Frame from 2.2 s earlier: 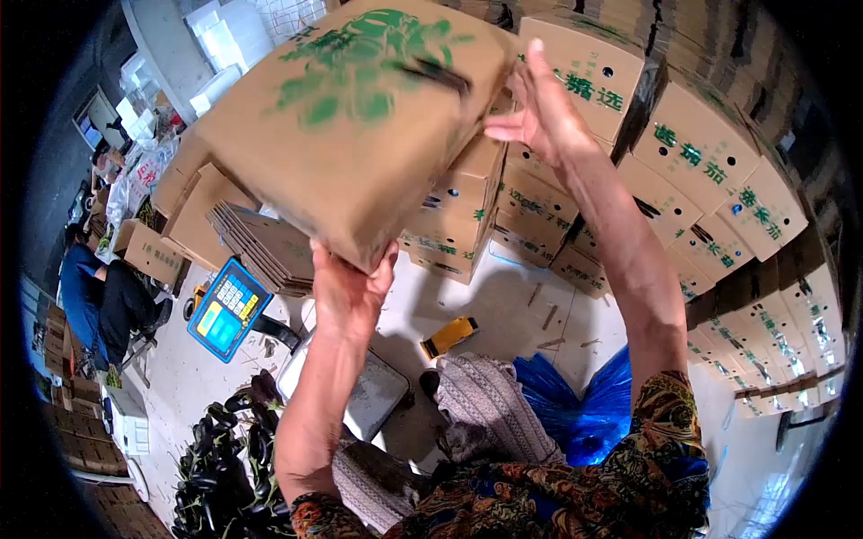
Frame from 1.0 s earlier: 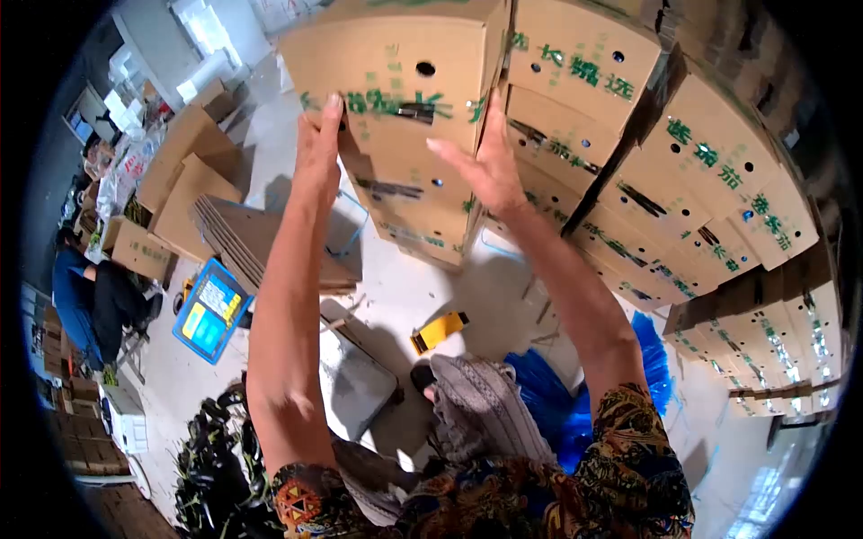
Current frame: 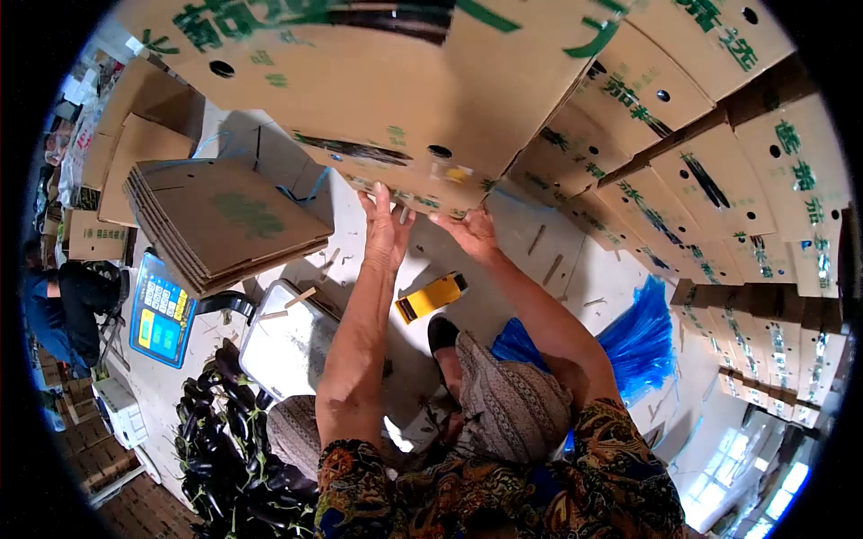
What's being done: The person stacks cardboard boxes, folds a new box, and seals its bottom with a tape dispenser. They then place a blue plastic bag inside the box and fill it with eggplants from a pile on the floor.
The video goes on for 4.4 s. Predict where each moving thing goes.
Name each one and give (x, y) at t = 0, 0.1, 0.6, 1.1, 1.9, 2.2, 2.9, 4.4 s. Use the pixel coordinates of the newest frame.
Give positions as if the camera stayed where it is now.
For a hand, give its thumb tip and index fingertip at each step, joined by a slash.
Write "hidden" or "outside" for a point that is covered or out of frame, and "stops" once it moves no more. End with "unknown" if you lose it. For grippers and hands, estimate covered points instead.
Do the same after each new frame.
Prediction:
sealed cardboard box with green print: (378, 34) (377, 33) hidden hidden hidden (488, 23) outside hidden
stack of sealed cardboard boxes: (405, 164) (401, 150) (382, 119) (373, 107) (369, 117) (391, 143) (410, 131) (426, 95)
left hand: (376, 185)/(370, 182) (378, 180)/(368, 182) (385, 163)/(369, 161) (389, 156)/(366, 152) (381, 175)/(366, 149) (387, 195)/(370, 160) (393, 181)/(379, 168) (387, 119)/(366, 127)
right hand: (433, 221)/(461, 181) (433, 216)/(458, 181) (429, 198)/(463, 168) (435, 195)/(451, 179) (439, 199)/(442, 193) (456, 210)/(461, 189) (462, 202)/(478, 197) (438, 168)/(477, 148)

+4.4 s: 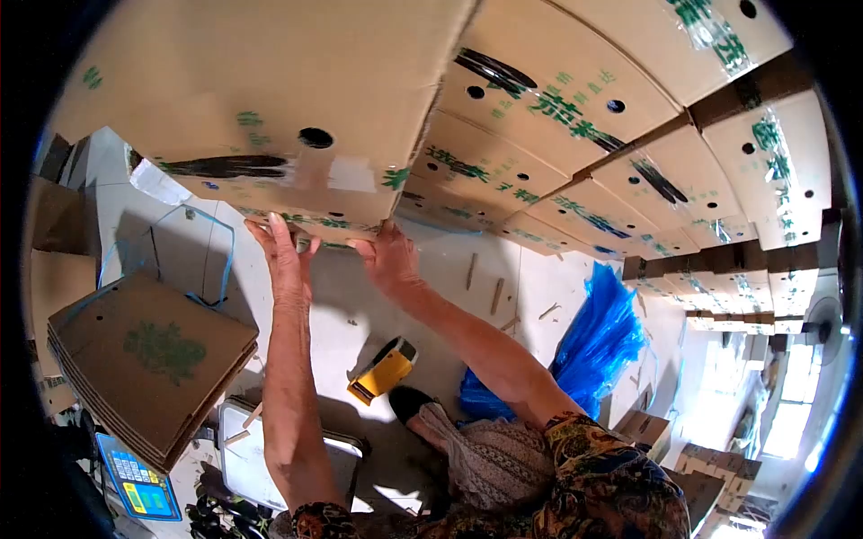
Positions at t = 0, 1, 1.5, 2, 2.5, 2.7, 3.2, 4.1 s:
stack of sealed cardboard boxes: (303, 182) (323, 130) stops
foldable cardboard box: (159, 350) (159, 350) (159, 350) (159, 350) (134, 339) (121, 335) (255, 286) (182, 403)
left hand: (270, 214)/(253, 218) (352, 281)/(359, 276) (341, 402)/(345, 391) (322, 509)/(318, 489) outside outside outside (441, 509)/(435, 504)
right hand: (348, 242)/(386, 203) (497, 200)/(498, 201) (498, 202)/(501, 203) (163, 411)/(192, 389) (136, 427)/(140, 394) (147, 423)/(146, 407) (281, 306)/(274, 269) outside

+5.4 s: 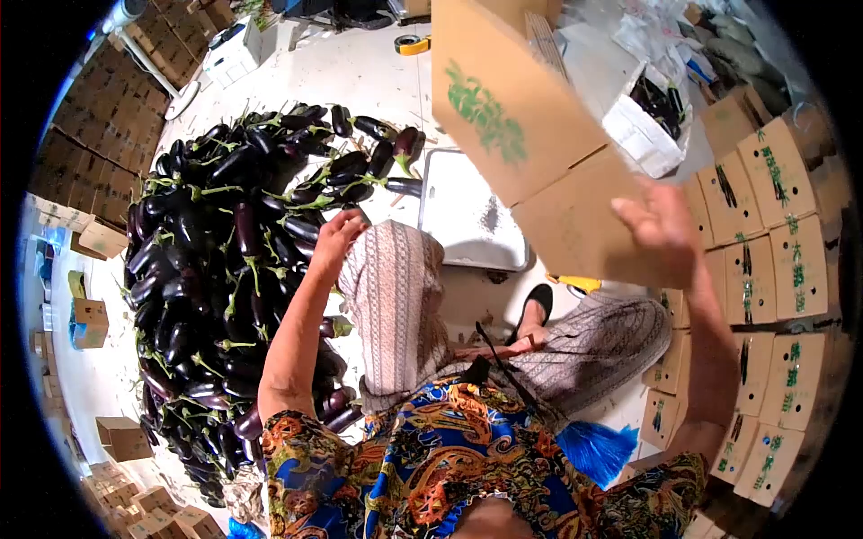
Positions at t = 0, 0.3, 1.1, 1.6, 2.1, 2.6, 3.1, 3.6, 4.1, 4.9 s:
foldable cardboard box: (546, 168) (486, 187) (476, 176) (495, 202) (493, 203) (498, 185) (498, 182) (485, 195) (486, 193) (496, 193)
left hand: (359, 216)/(362, 212) (416, 100)/(393, 95) (370, 102)/(365, 88) (423, 166)/(403, 149) (433, 200)/(428, 195) (450, 178)/(442, 182) (409, 125)/(407, 109) (435, 138)/(428, 137) (442, 101)/(442, 97) (461, 126)/(461, 115)
right hand: (624, 201)/(615, 184) (543, 227)/(546, 217) (557, 158)/(568, 169) (518, 130)/(528, 133) (536, 134)/(540, 122) (500, 190)/(502, 155) (474, 211)/(458, 181) (517, 173)/(544, 150) (501, 222)/(516, 167) (521, 195)/(520, 163)

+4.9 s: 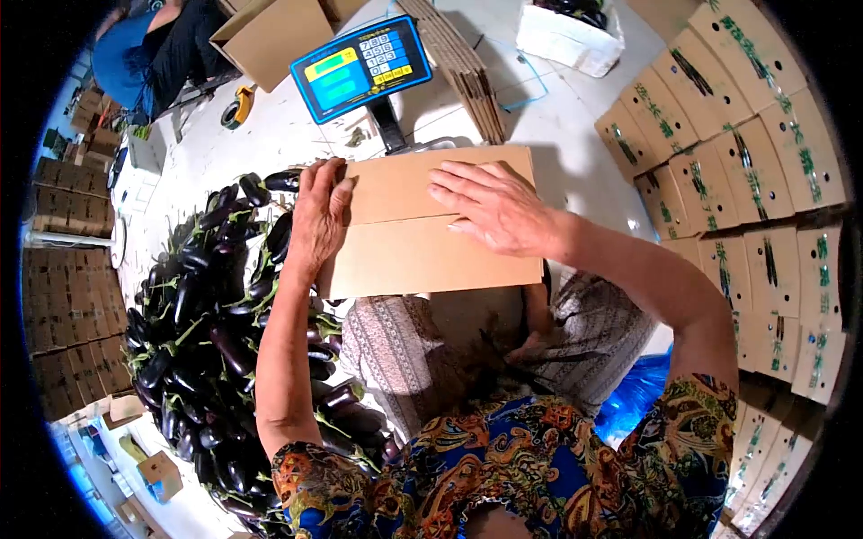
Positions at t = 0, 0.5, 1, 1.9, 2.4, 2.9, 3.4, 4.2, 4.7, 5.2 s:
yellow tape dispenser: (559, 235) (559, 235) (559, 235) (590, 209) (483, 123) (433, 172) (417, 182) (409, 199) stops
left hand: (346, 180)/(342, 161) (341, 175)/(336, 159) (343, 167)/(339, 164) (348, 163)/(343, 161) (343, 172)/(337, 166) (311, 183)/(299, 162) (348, 177)/(366, 187) (241, 235)/(252, 249) (287, 228)/(296, 240) (341, 222)/(342, 228)
right hand: (455, 226)/(436, 187) (492, 151)/(501, 130) (508, 155)/(503, 140) (593, 217)/(600, 203) (492, 185)/(502, 115) (448, 209)/(450, 153) (431, 217)/(424, 153) (422, 235)/(425, 176) (416, 231)/(409, 179) (406, 226)/(397, 183)

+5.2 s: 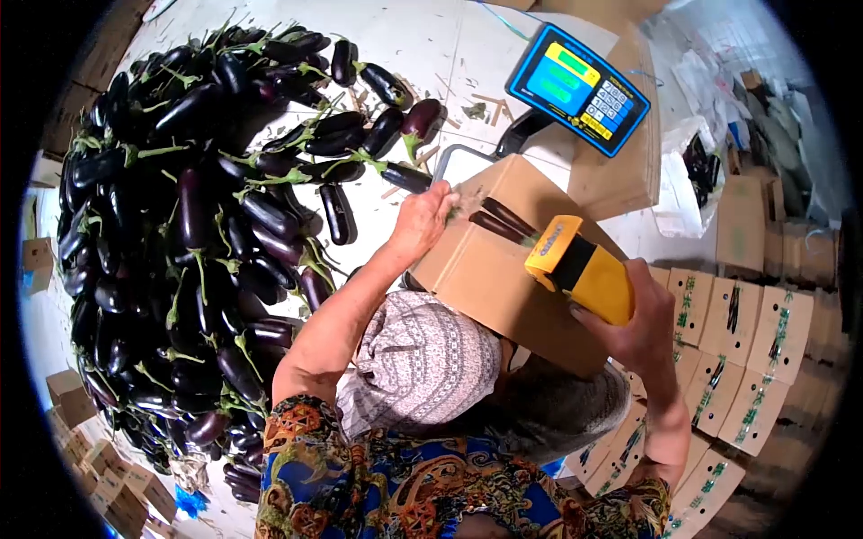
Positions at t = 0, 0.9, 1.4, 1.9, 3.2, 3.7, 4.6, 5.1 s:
foldable cardboard box: (506, 269) (509, 268) (535, 285) (571, 295) (591, 303) (588, 300) (582, 296) (579, 299)
yellow tape dispenser: (580, 271) (575, 267) (601, 290) (622, 328) (587, 331) (578, 338) stops
left hand: (454, 196)/(445, 200) (524, 149)/(519, 143) (540, 197)/(540, 181) (559, 211)/(562, 195) (570, 205)/(560, 179) (558, 205)/(554, 182) (569, 195)/(551, 168) (546, 183)/(532, 156)
right hand: (584, 308)/(617, 278) (589, 305)/(623, 278) (625, 338)/(660, 300) (632, 361)/(658, 341) (612, 352)/(621, 337) (555, 323)/(561, 311) (601, 275)/(597, 256) (717, 405)/(718, 391)

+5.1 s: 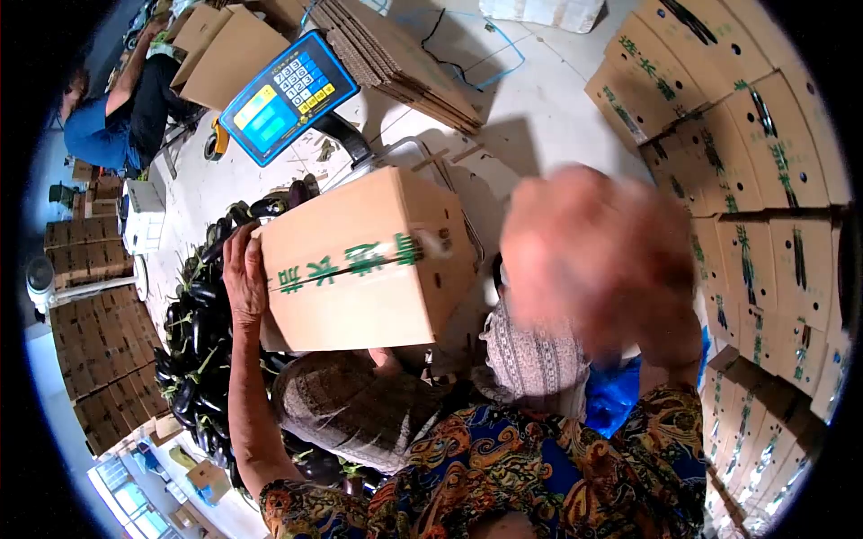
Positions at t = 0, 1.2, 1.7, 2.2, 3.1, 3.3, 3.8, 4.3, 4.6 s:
foldable cardboard box: (364, 263) (334, 255) (329, 254) (321, 259) (309, 277) (323, 288) (308, 333) (346, 276) (368, 274)
left hand: (254, 239)/(252, 225) (227, 260)/(228, 245) (225, 262)/(226, 247) (222, 269)/(223, 253) (220, 285)/(220, 267) (222, 293)/(223, 276) (210, 290)/(233, 269) (286, 270)/(288, 239) (288, 274)/(292, 254)

